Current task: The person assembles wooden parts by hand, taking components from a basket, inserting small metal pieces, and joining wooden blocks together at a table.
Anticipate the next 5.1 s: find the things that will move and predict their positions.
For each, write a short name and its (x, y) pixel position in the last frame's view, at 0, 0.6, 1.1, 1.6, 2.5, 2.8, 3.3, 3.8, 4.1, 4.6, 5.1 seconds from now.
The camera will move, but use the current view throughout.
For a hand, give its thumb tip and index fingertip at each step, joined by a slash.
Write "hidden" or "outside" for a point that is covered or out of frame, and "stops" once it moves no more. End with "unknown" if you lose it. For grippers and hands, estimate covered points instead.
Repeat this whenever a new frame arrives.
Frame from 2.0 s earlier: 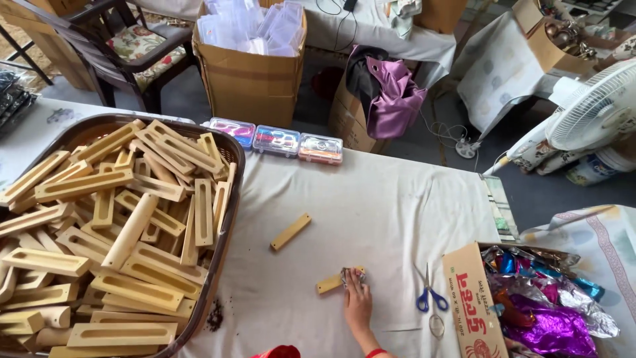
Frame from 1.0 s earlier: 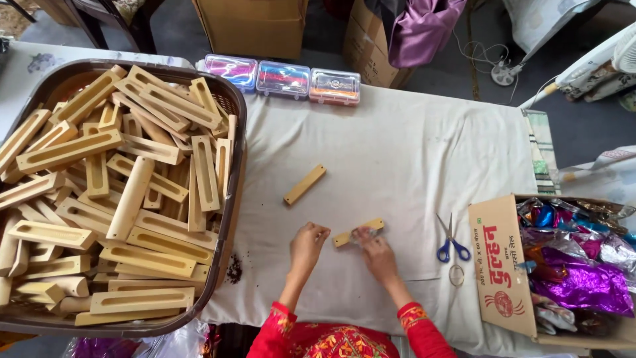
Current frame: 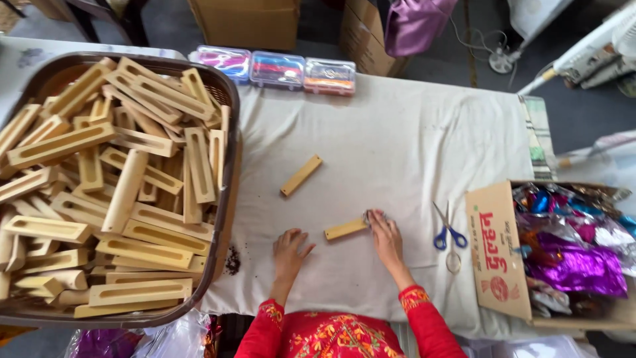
crumpled silver foil wad: (375, 218) (372, 220) (367, 221) (370, 222) (363, 221) (337, 237) (335, 236) (331, 236) (370, 218) (380, 241) (349, 235)
left hand: (314, 246)/(307, 232) (331, 244)/(328, 229) stops
right hand: (374, 230)/(369, 212) (368, 237)/(361, 218) (367, 235)/(361, 218) (369, 234)/(364, 220) (364, 235)/(355, 218) (347, 247)/(336, 230) (345, 248)/(336, 229) (347, 250)/(340, 230) (372, 234)/(366, 214) (379, 251)/(377, 237) (352, 248)/(342, 235)

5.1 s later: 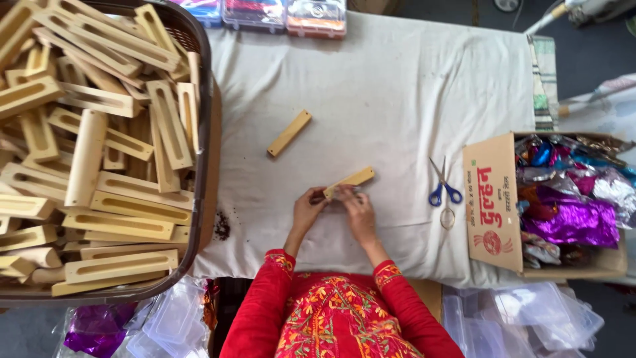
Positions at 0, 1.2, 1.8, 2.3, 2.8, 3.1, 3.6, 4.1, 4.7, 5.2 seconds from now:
crumpled silver foil wad: (348, 192) (356, 186) (337, 191) (335, 187) (348, 182) (364, 176) (362, 175) (381, 195) (371, 174) (368, 175)
right hand: (351, 205)/(341, 192) (360, 198)/(356, 180) (346, 202)/(336, 186) (343, 203)/(332, 185) (351, 193)/(348, 174) (363, 191)/(354, 173) (365, 191)/(358, 173) (379, 205)/(379, 189) (371, 190)/(361, 172) (369, 192)/(360, 173)

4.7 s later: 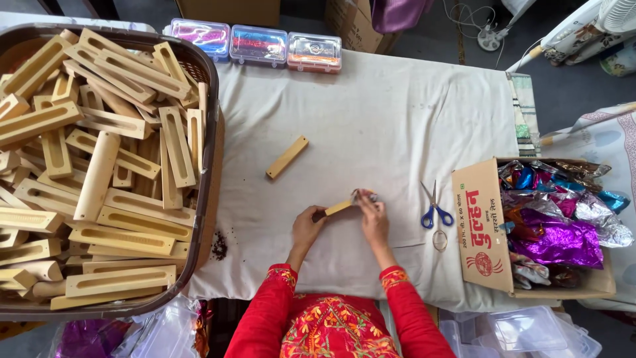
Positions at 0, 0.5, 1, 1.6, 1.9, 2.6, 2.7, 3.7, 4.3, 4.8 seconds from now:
crumpled silver foil wad: (364, 197) (362, 197) (350, 203) (368, 201) (339, 222) (356, 215) (358, 213) (370, 211) (362, 210) (369, 198)
left hand: (326, 217)/(325, 209) (327, 217)/(325, 208) (327, 218)/(325, 210) (334, 221)/(330, 213) (334, 227)/(329, 213) stops
right hand: (364, 212)/(355, 195) (362, 214)/(353, 196) (356, 220)/(345, 204) (366, 214)/(359, 200) (347, 228)/(345, 217) (359, 221)/(354, 211) (362, 218)/(360, 207) (368, 220)/(363, 207) (363, 218)/(359, 208) (372, 213)/(367, 194)

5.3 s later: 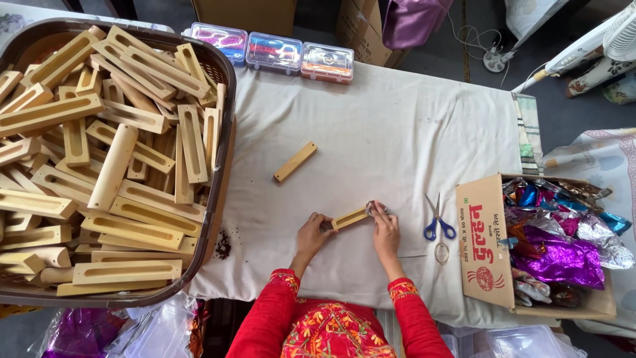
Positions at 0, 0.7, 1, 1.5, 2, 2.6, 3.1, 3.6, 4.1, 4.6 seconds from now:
crumpled silver foil wad: (375, 208) (366, 209) (350, 221) (351, 222) (338, 221) (343, 215) (346, 211) (367, 203) (379, 198) (376, 202)
right hand: (375, 224)/(369, 206) (365, 226)/(361, 210) (357, 232)/(351, 216) (354, 230)/(348, 217) (346, 236)/(335, 221) (347, 226)/(341, 214) (349, 223)/(345, 210) (364, 215)/(363, 199) (375, 214)/(373, 194) (372, 218)/(371, 199)

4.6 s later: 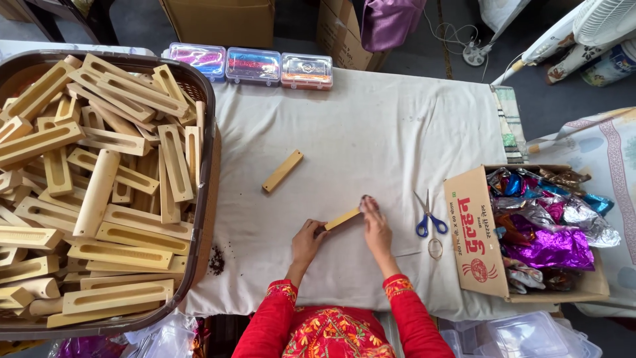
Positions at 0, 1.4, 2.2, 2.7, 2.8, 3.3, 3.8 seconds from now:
crumpled silver foil wad: (367, 204) (352, 213) (334, 224) (331, 222) (344, 216) (336, 222) (332, 225)
right hand: (364, 219)/(361, 201) (353, 229)/(347, 210) (339, 237)/(330, 222) (338, 237)/(329, 220) (352, 236)/(337, 219) (346, 237)/(334, 219) (338, 242)/(329, 224)

